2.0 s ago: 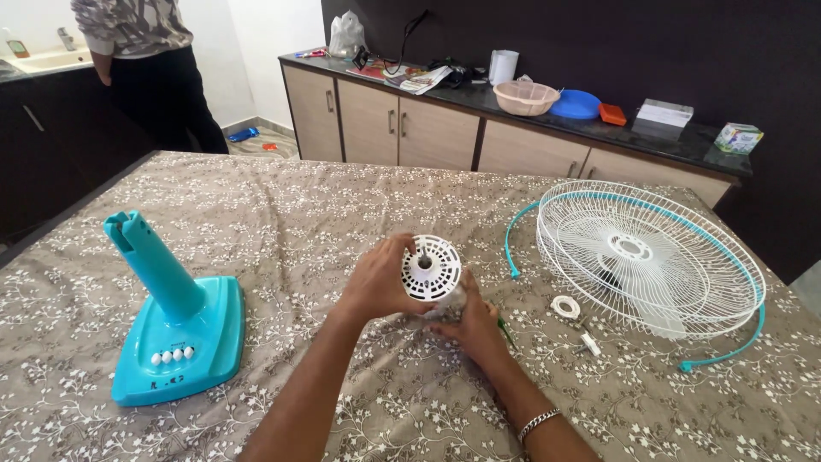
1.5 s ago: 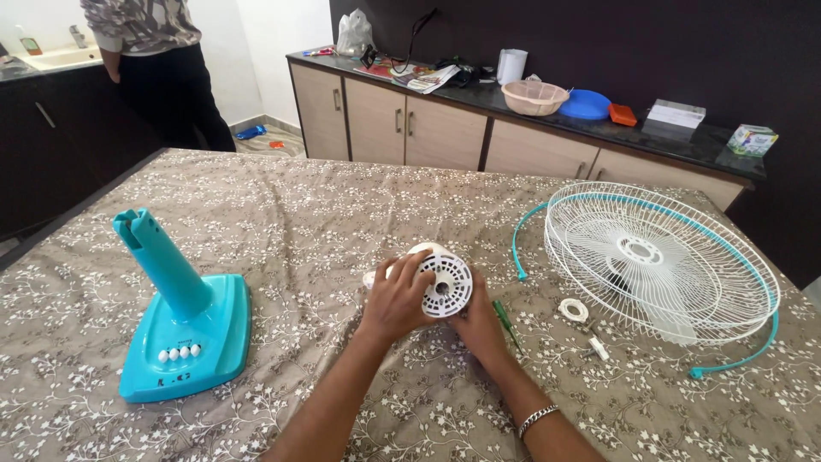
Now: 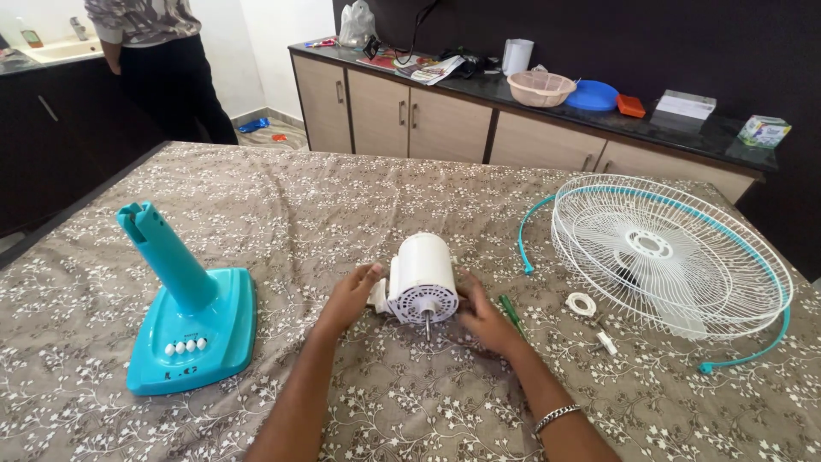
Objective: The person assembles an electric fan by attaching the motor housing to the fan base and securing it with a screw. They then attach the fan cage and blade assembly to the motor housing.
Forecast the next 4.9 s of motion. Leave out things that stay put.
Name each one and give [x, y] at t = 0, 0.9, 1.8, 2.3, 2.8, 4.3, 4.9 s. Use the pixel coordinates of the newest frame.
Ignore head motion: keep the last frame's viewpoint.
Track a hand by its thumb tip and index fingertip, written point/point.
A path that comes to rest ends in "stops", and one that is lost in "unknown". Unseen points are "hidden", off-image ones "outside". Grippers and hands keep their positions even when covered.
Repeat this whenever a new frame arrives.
white fan motor housing: [422, 280] [427, 277] [429, 291] [431, 292] [448, 278] stops
teal fan base: [191, 302] [191, 302] [191, 302] [191, 302] [191, 302] [240, 281] [285, 295]
left hand: [377, 266]/[378, 266] [409, 292]/[394, 256] [413, 330]/[411, 257] [414, 283]/[398, 264] [418, 259]/[420, 282] [278, 195]/[286, 214] [390, 295]/[375, 283]
right hand: [458, 311]/[463, 267] [443, 273]/[468, 247] [457, 273]/[446, 264] [466, 292]/[481, 272] [443, 317]/[489, 266] [441, 310]/[478, 270] [443, 316]/[478, 274]

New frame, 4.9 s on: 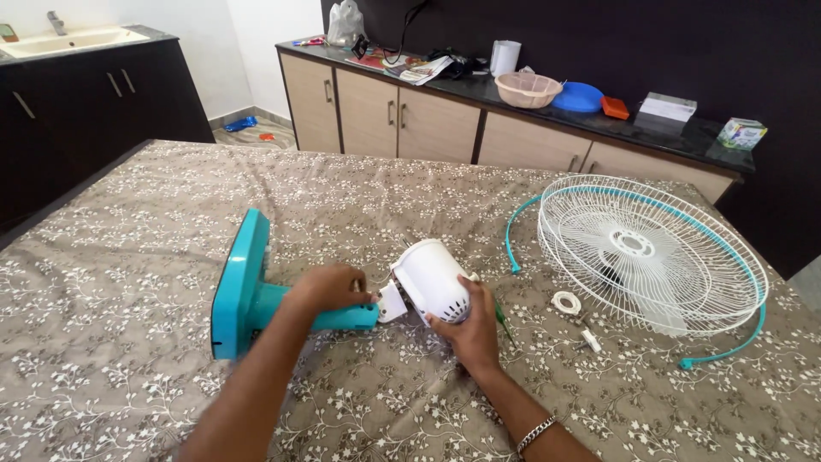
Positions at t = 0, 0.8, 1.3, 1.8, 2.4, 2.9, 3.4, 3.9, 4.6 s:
white fan motor housing: [431, 282] [443, 276] [476, 275] [477, 272] [472, 271] [466, 272] [447, 277] [442, 285] [455, 280]
teal fan base: [267, 299] [271, 295] [299, 269] [294, 271] [299, 277] [306, 275] [290, 277] [291, 269] [292, 264]
left hand: [374, 298]/[360, 286] [333, 285]/[331, 293] [353, 277]/[365, 267] [352, 280]/[363, 266] [365, 281]/[372, 270] [371, 281]/[381, 276] [359, 283]/[378, 275] [358, 291]/[370, 276] [363, 290]/[370, 280]
right hand: [428, 318]/[464, 276] [439, 305]/[474, 274] [479, 294]/[514, 279] [478, 296]/[516, 276] [466, 300]/[509, 279] [458, 302]/[502, 278] [437, 304]/[481, 275] [439, 330]/[475, 287] [392, 311]/[392, 271]

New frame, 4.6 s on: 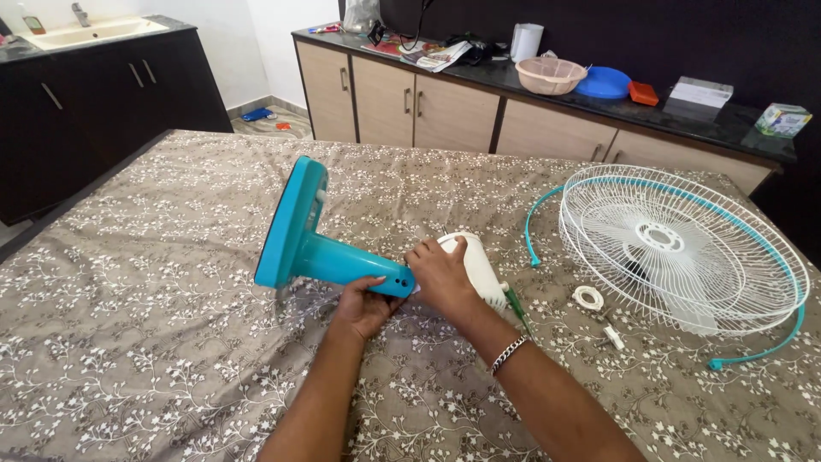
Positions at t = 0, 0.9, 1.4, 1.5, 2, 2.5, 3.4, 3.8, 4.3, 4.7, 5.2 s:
white wing-head bolt: [613, 338] [613, 338] [613, 338] [613, 338] [613, 338] [610, 334] [606, 330] [601, 293] [421, 260] [407, 272] [402, 277]
left hand: [381, 277]/[389, 268] [378, 261]/[374, 258] [388, 268]/[388, 266] stops
right hand: [411, 300]/[412, 259] [418, 294]/[418, 253] [421, 293]/[420, 254] [421, 294]/[420, 255] [417, 293]/[409, 240] [528, 251]/[530, 249] [598, 336]/[609, 330] [602, 289]/[596, 290] [426, 270]/[422, 253] [411, 283]/[405, 268] [403, 288]/[396, 273]

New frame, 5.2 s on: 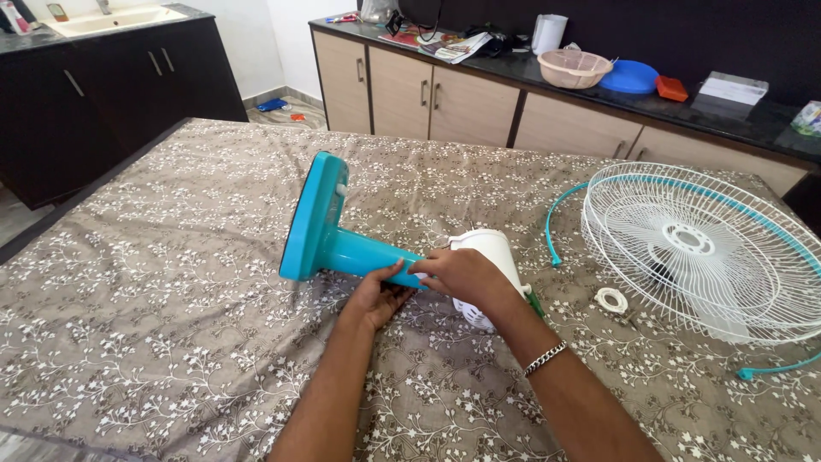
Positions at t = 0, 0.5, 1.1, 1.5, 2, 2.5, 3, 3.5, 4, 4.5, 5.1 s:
right hand: [421, 285]/[414, 270] [413, 299]/[418, 257] [420, 295]/[424, 266] [424, 289]/[435, 277] [426, 281]/[411, 274] [416, 284]/[413, 270] [423, 287]/[420, 270] [418, 282]/[410, 262] [418, 284]/[414, 272] [418, 284]/[435, 275] [422, 292]/[423, 270]

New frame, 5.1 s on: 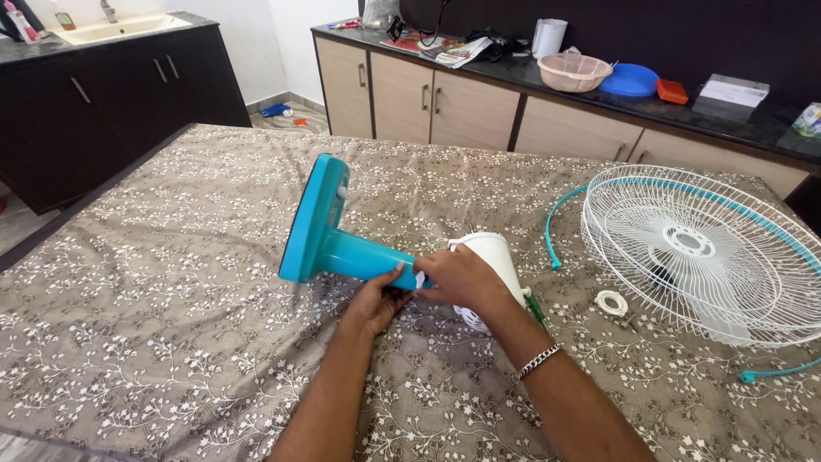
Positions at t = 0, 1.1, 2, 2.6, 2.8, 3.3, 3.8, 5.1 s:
right hand: [423, 296]/[423, 274] [418, 286]/[407, 266] [430, 287]/[418, 275] [419, 286]/[408, 270] [418, 283]/[408, 269] [427, 287]/[411, 274] [421, 290]/[417, 268] [609, 292]/[613, 287]

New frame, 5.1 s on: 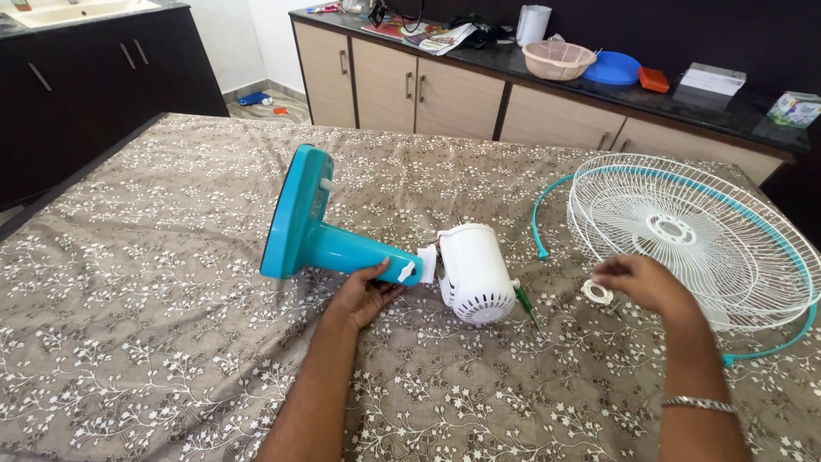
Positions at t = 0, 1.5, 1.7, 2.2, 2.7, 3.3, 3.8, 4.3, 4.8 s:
small metal screw: hidden [477, 326] [421, 303] [407, 300] [414, 291] [407, 297] [406, 308] [396, 309] [391, 314]
right hand: [595, 280]/[598, 274] [490, 283]/[475, 286] [430, 302]/[420, 293] [405, 302]/[401, 313] [419, 286]/[402, 307] [403, 302]/[406, 292] [397, 316]/[398, 313] [399, 313]/[386, 306] [394, 316]/[386, 311]

